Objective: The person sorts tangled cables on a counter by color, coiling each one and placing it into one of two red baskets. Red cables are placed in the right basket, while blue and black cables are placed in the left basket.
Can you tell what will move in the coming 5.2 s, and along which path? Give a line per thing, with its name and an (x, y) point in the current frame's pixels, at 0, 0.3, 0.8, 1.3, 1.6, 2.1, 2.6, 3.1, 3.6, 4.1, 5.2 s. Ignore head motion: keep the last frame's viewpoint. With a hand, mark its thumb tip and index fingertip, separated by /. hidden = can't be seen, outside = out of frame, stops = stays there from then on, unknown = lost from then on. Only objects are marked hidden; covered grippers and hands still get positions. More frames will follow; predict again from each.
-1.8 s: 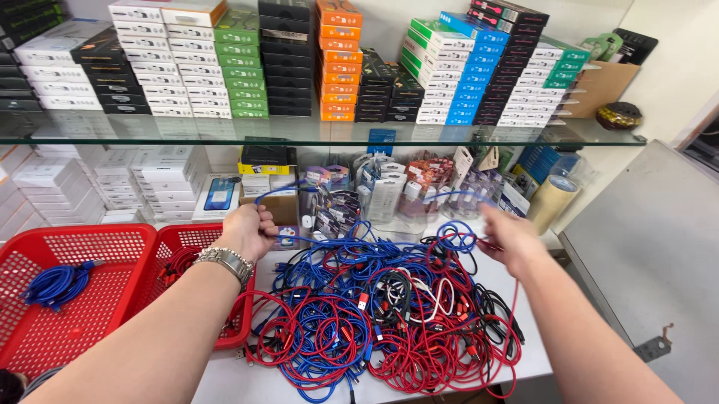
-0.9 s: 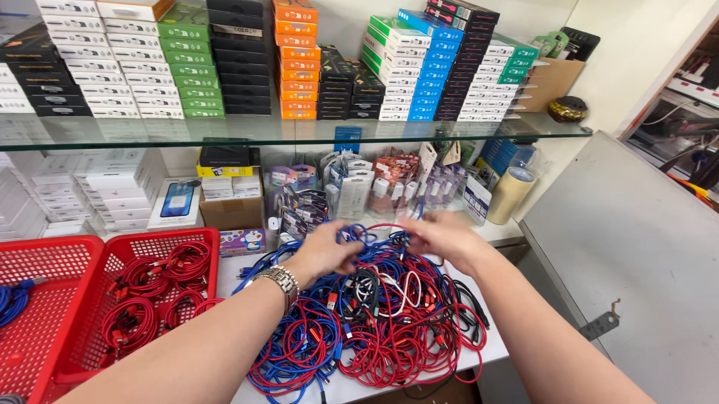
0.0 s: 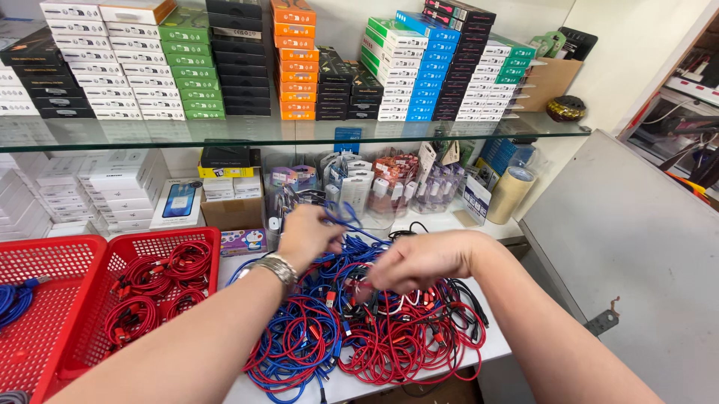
red braided charging cable: (365, 287) (478, 222) (345, 272) (383, 241) (397, 240) (370, 205) (343, 201) (302, 231) (309, 225) (320, 208) (230, 194)
blue braided charging cable: (343, 219) (325, 234) hidden hidden hidden hidden hidden hidden hidden hidden hidden
left hand: (339, 227)/(339, 221) (310, 241)/(298, 246) (366, 221)/(381, 233) (349, 222)/(344, 225) (393, 227)/(397, 249) (262, 166)/(272, 174) (385, 239)/(378, 242) (266, 196)/(283, 201) (298, 205)/(318, 221) (308, 208)/(314, 222) (198, 153)/(209, 153)
right hand: (382, 286)/(370, 299) (478, 210)/(473, 212) (388, 269)/(379, 295) (417, 251)/(414, 262) (415, 232)/(408, 245) (485, 243)/(479, 251) (355, 216)/(348, 213) (373, 291)/(369, 286) (473, 221)/(491, 209) (397, 229)/(389, 231) (274, 273)/(272, 286)

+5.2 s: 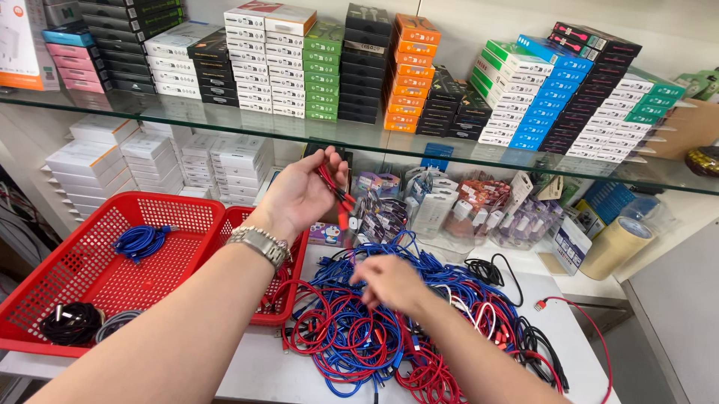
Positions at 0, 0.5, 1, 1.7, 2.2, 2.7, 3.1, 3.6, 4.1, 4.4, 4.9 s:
red braided charging cable: (337, 191) (361, 232) (359, 222) (373, 250) (356, 186) (377, 242) (363, 200) (383, 274) (372, 189) (335, 172) (350, 283)
left hand: (320, 151)/(330, 152) (366, 215)/(366, 248) (376, 194)/(382, 200) (397, 213)/(393, 225) (339, 157)/(350, 159) (384, 198)/(378, 224) (364, 168)/(383, 176) (406, 278)/(384, 289) (358, 157)/(356, 170) (317, 150)/(327, 150) (381, 265)/(369, 292)
right hand: (358, 271)/(353, 282) (431, 207)/(426, 211) (357, 293)/(343, 298) (444, 218)/(443, 204) (373, 310)/(370, 321) (448, 225)/(437, 233) (373, 277)/(362, 285) (405, 294)/(402, 313) (464, 228)/(452, 227) (409, 252)/(409, 250) (422, 260)/(422, 261)

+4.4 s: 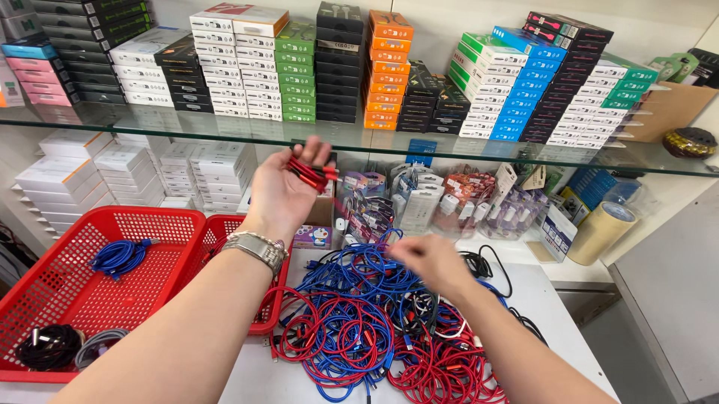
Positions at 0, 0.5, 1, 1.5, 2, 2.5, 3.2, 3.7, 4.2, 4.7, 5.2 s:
red braided charging cable: (311, 174) (334, 285) (351, 224) (381, 261) (396, 269) (407, 270) (388, 272) (329, 257) (250, 273) (247, 277) hidden
left hand: (290, 153)/(300, 153) (363, 266)/(352, 293) (372, 225)/(369, 235) (385, 231)/(379, 248) (394, 261)/(395, 267) (399, 260)/(407, 264) (387, 270)/(385, 273) (321, 253)/(314, 251) (237, 271)/(235, 266) (231, 269)/(230, 264) (295, 234)/(293, 236)
right hand: (391, 251)/(392, 248) (405, 257)/(406, 258) (368, 290)/(357, 294) (399, 240)/(389, 249) (423, 256)/(421, 248) (435, 234)/(404, 251) (391, 281)/(383, 266) (339, 252)/(338, 254) (261, 258)/(272, 253) (255, 260)/(261, 259) (361, 273)/(378, 271)

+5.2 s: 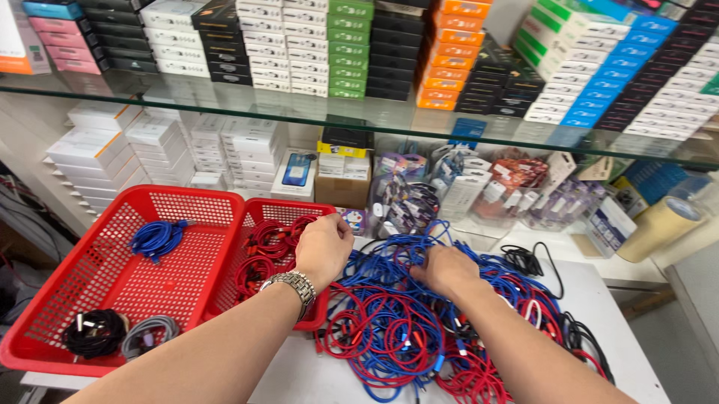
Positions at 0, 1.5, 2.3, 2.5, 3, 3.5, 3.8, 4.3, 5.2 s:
blue braided charging cable: (410, 249) (408, 230) (447, 238) (463, 245) (485, 257) (474, 254) (479, 268) (488, 259) (511, 220)
left hand: (349, 232)/(345, 234) (385, 203)/(398, 193) (406, 204)/(422, 205) (456, 226)/(472, 235) (469, 256)/(473, 273) (457, 241)/(461, 255) (457, 255)/(458, 271) (485, 279)/(479, 275) (437, 212)/(436, 204)
right hand: (414, 274)/(431, 272) (451, 252)/(427, 265) (537, 280)/(530, 282) (477, 261)/(469, 254) (538, 222)/(531, 228) (470, 266)/(473, 231) (519, 286)/(506, 287) (517, 247)/(507, 250) (595, 301)/(616, 261)

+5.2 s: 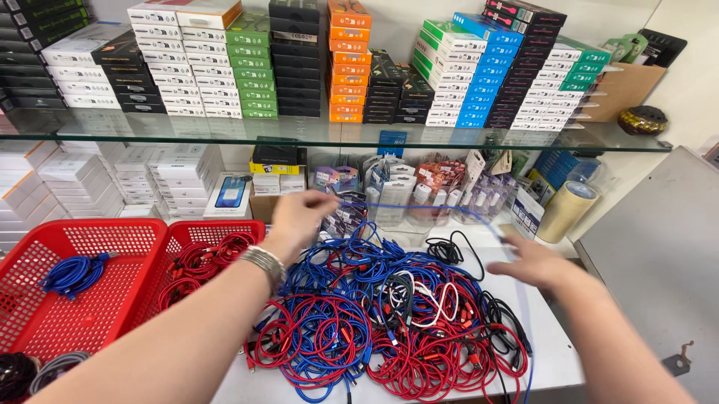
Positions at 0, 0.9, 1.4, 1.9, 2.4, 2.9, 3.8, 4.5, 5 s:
blue braided charging cable: (404, 208) (380, 227) (364, 212) (333, 207) (393, 223) (362, 237) (384, 238) (374, 249) (357, 225)
left hand: (334, 207)/(335, 201) (369, 222)/(375, 240) (351, 193)/(355, 214) (340, 175)/(353, 179) (385, 189)/(398, 206) (372, 225)/(373, 249) (393, 214)/(396, 239) (385, 223)/(385, 244) (367, 215)/(361, 226)
right hand: (483, 270)/(500, 234) (407, 228)/(403, 240) (461, 202)/(458, 209) (347, 268)/(330, 296) (454, 217)/(460, 230) (427, 212)/(420, 225) (462, 223)/(457, 227) (425, 236)/(418, 248) (361, 284)/(347, 287)

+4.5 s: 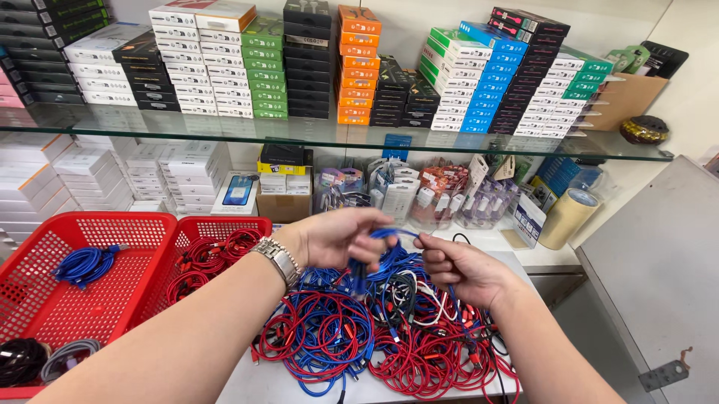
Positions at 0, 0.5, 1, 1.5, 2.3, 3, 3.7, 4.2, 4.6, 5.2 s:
blue braided charging cable: (376, 245) (359, 222) (376, 229) (355, 216) (373, 245) (309, 231) (134, 241) (126, 260) (132, 261) (132, 261)
left hand: (387, 220)/(387, 240) (369, 212)/(363, 223) (367, 190)/(372, 203) (357, 197)/(367, 205) (377, 219)/(380, 237) (304, 225)/(297, 212) (91, 248)/(102, 244) (105, 268)/(111, 264) (90, 241)/(100, 240) (315, 220)/(325, 221)
right hand: (426, 233)/(419, 245) (363, 279)/(349, 282) (399, 251)/(392, 249) (371, 244)/(358, 232) (368, 240)/(374, 240) (323, 227)/(322, 225) (143, 231)/(143, 232) (127, 259)/(137, 254) (106, 220)/(110, 223) (365, 242)/(364, 243)

